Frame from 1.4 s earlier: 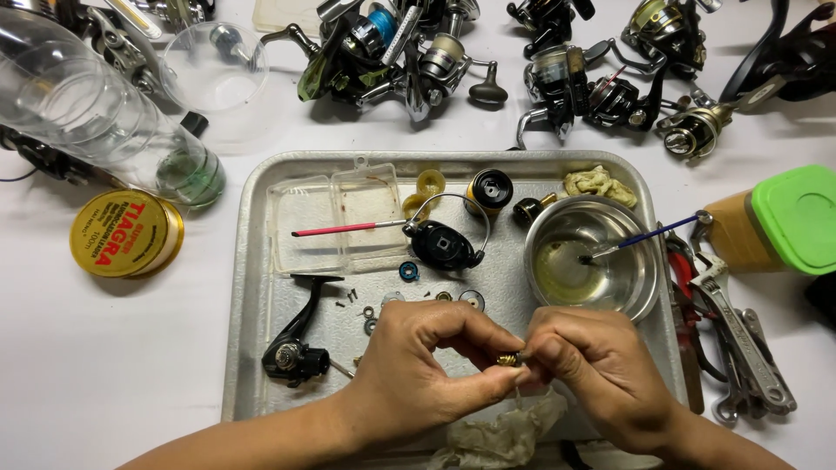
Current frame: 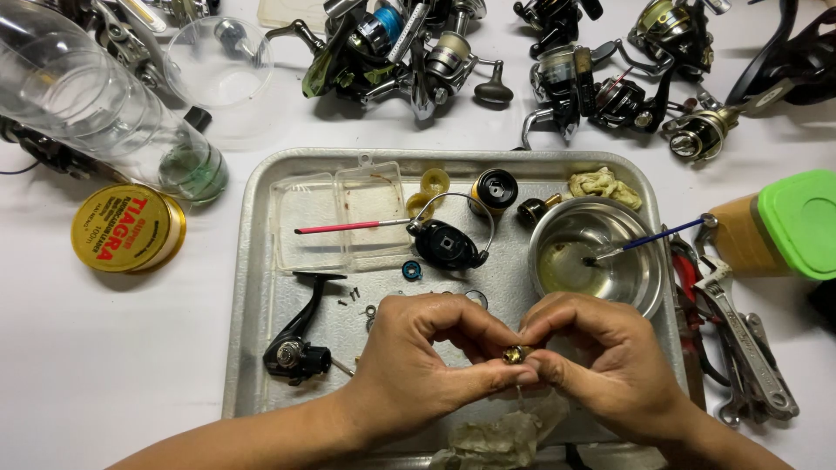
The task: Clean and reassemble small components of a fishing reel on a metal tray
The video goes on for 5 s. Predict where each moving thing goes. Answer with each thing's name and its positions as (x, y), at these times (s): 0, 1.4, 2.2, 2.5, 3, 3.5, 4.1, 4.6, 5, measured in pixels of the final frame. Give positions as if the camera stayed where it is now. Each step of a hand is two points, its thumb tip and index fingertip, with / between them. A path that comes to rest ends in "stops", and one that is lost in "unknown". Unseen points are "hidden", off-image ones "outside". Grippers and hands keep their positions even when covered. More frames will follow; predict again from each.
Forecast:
brass pinion gear shaft: (513, 354) (516, 338) (489, 287) (489, 289) (475, 280) (417, 234) (333, 217) (377, 225) (459, 268)
small metal sleeve bushing: hidden hidden (467, 350) (495, 352) (548, 355) hidden hidden hidden hidden
stained white rag: (496, 439) (496, 439) (496, 439) (496, 439) (496, 439) (473, 455) (391, 373) (425, 369) (469, 398)
left hand: (531, 374)/(515, 347) (523, 355)/(515, 331) (488, 310)/(472, 292) (489, 311)/(474, 293) (482, 301)/(459, 289) (429, 260)/(395, 248) (355, 244)/(314, 230) (391, 251)/(364, 234) (462, 290)/(451, 263)
right hand: (531, 355)/(529, 350) (540, 343)/(535, 338) (480, 358)/(476, 344) (481, 357)/(478, 349) (536, 366)/(552, 357) (514, 462)/(498, 447) (427, 386)/(403, 362) (461, 393)/(433, 365) (532, 429)/(504, 398)

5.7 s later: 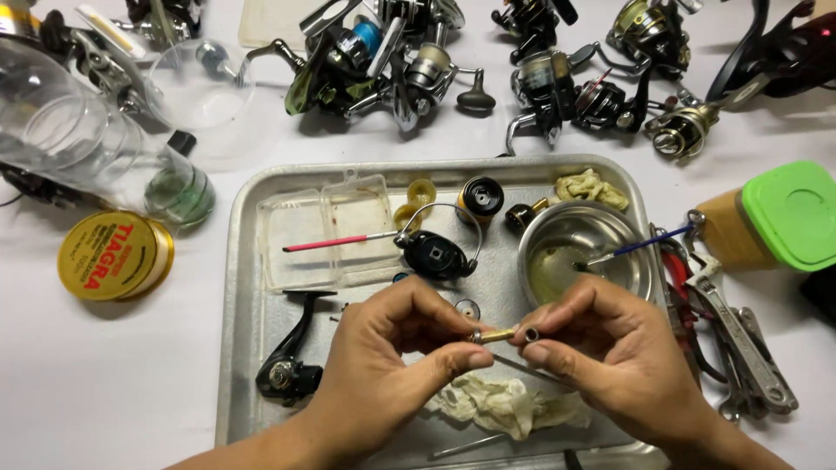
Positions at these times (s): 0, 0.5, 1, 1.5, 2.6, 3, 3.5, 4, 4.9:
brass pinion gear shaft: (491, 337) (507, 352) (507, 354) (506, 355) hidden hidden (446, 387) stops
small metal sleeve bushing: (532, 334) (527, 355) (526, 356) (526, 357) (561, 321) (596, 322) (579, 371) (559, 427) hidden
small black sandpaper strip: (572, 460) (572, 460) (572, 460) (572, 460) (572, 460) (572, 460) hidden hidden (653, 451)
left hand: (489, 358)/(464, 334) (506, 379)/(481, 364) (501, 375)/(481, 364) (503, 378)/(481, 363) (455, 404)/(445, 400) (440, 400)/(420, 405) (582, 465)/(565, 436) (544, 438)/(526, 430) (551, 407)/(531, 406)
right hand: (533, 354)/(550, 334) (525, 370)/(524, 349) (519, 374)/(529, 353) (525, 377)/(529, 350) (560, 339)/(573, 319) (586, 345)/(614, 331) (579, 460)/(591, 452) outside/(561, 461) (666, 452)/(628, 446)

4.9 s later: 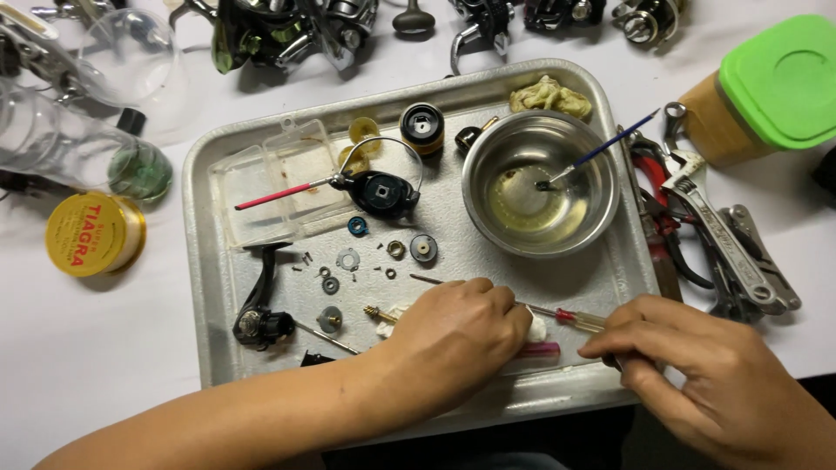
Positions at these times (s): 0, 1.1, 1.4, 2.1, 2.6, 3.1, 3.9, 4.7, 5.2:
small metal sleeve bushing: hidden (449, 287) (439, 255) (451, 278) (447, 273) (425, 261) (441, 265) (431, 249) (426, 260)
small black sandpaper strip: (611, 362) (519, 254) (483, 224) (455, 269) (452, 261) (467, 254) hidden (496, 288) (504, 308)
left hand: (516, 331)/(497, 332) (466, 301)/(461, 284) (451, 274)/(449, 250) (454, 284)/(448, 270) (459, 290)/(438, 271) (448, 279)/(413, 265) (452, 282)/(429, 268) (443, 267)/(431, 248) (446, 277)/(410, 264)
right hand: (623, 361)/(585, 359) (519, 258)/(511, 224) (498, 224)/(498, 186) (463, 272)/(494, 263) (466, 273)/(458, 245) (475, 270)/(471, 231) (489, 255)/(545, 263) (530, 291)/(522, 276) (522, 324)/(520, 324)

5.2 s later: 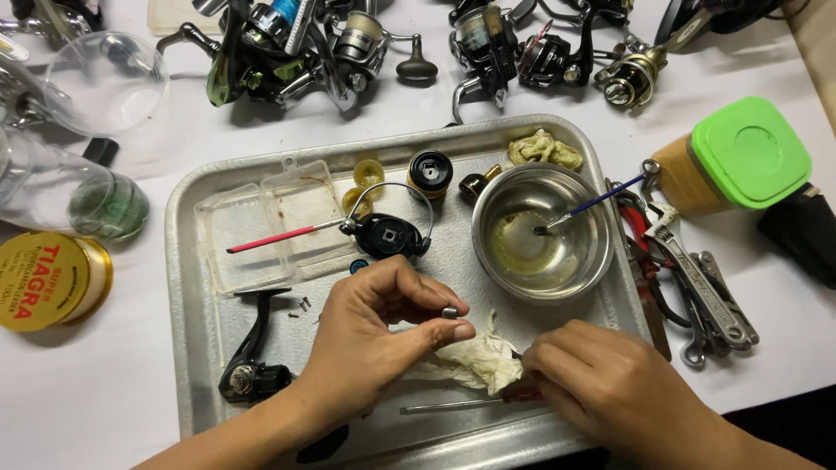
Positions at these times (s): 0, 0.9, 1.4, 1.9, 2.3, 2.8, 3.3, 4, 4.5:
small metal sleeve bushing: (449, 312) (452, 304) (449, 316) (458, 313) (466, 311) (464, 304) (469, 306) (462, 315) (457, 305)
stained white rag: (473, 362) (474, 363) (483, 351) (486, 349) (482, 367) stops
small black sandpaper strip: (517, 355) hidden hidden hidden hidden (505, 256) (485, 305) (473, 305) (462, 298)
left hand: (471, 330)/(433, 316) (464, 319)/(448, 303) (465, 333)/(437, 315) (463, 318)/(463, 306) (461, 312)/(472, 299) (460, 315)/(464, 290) (462, 316)/(471, 298) (466, 329)/(461, 310) (460, 322)/(456, 299)
right hand: (533, 370)/(532, 369) (548, 381)/(531, 372) (567, 370)/(540, 369) (559, 386)/(536, 361) (578, 357)/(569, 345) (513, 254)/(521, 235) (498, 304)/(505, 288) (479, 309)/(483, 298) (473, 313)/(471, 301)

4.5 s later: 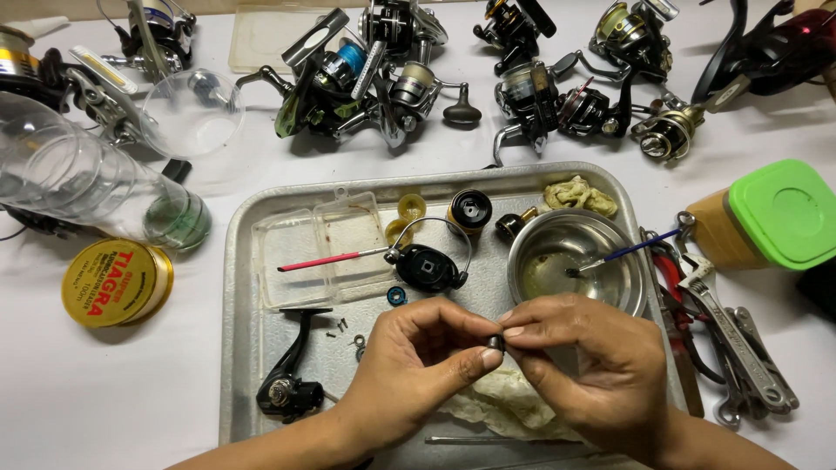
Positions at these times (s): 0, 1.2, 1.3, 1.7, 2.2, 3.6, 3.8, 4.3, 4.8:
small metal sleeve bushing: (496, 342) (499, 340) (499, 344) (498, 349) (499, 354) (502, 349) (503, 346) (504, 358) (504, 362)
small black sandpaper strip: (504, 337) hidden hidden (504, 358) hidden (526, 343) (511, 347) hidden hidden
left hand: (498, 359)/(493, 335) (493, 356)/(482, 349) (492, 355)/(483, 350) (491, 362)/(476, 358) (493, 360)/(477, 362) (497, 357)/(506, 337) (493, 352)/(500, 339) (494, 355)/(500, 353) (494, 359)/(495, 356)
right hand: (513, 352)/(512, 340) (511, 349)/(516, 340) (511, 350)/(514, 340) (510, 355)/(515, 347) (510, 357)/(518, 350) (534, 350)/(543, 341) (516, 364)/(527, 355) (515, 361)/(516, 349) (513, 370)/(517, 361)

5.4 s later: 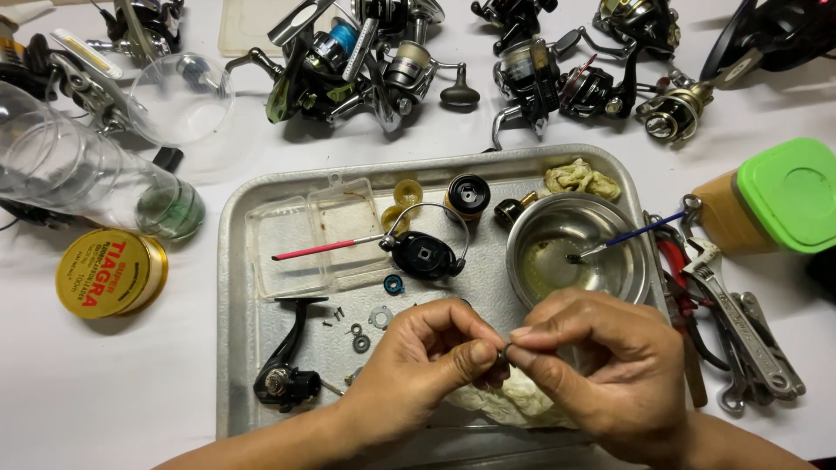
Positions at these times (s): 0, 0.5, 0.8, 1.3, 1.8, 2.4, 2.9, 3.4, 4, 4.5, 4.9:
small metal sleeve bushing: (503, 354) (500, 341) (503, 345) (505, 346) (506, 357) (508, 356) (505, 348) (504, 336) (491, 337) (504, 342) (501, 344)
small black sandpaper strip: hidden hidden hidden hidden hidden hidden (545, 313) (516, 336) (518, 327) (513, 338) (513, 344)
left hand: (492, 349)/(494, 350) (490, 341)/(504, 330) (501, 355)/(506, 337) (501, 356)/(506, 341) (500, 362)/(509, 353) (503, 363)/(510, 354) (498, 356)/(506, 342) (500, 353)/(497, 336) (490, 345)/(488, 330) (503, 359)/(503, 341) (499, 355)/(471, 323)
right hand: (513, 354)/(519, 348) (513, 349)/(517, 338) (518, 349)/(518, 337) (518, 353)/(518, 344) (515, 368)/(514, 356) (519, 369)/(518, 358) (554, 314)/(557, 307) (536, 337)/(518, 325) (533, 333)/(529, 321) (521, 350)/(523, 335) (521, 349)/(529, 335)

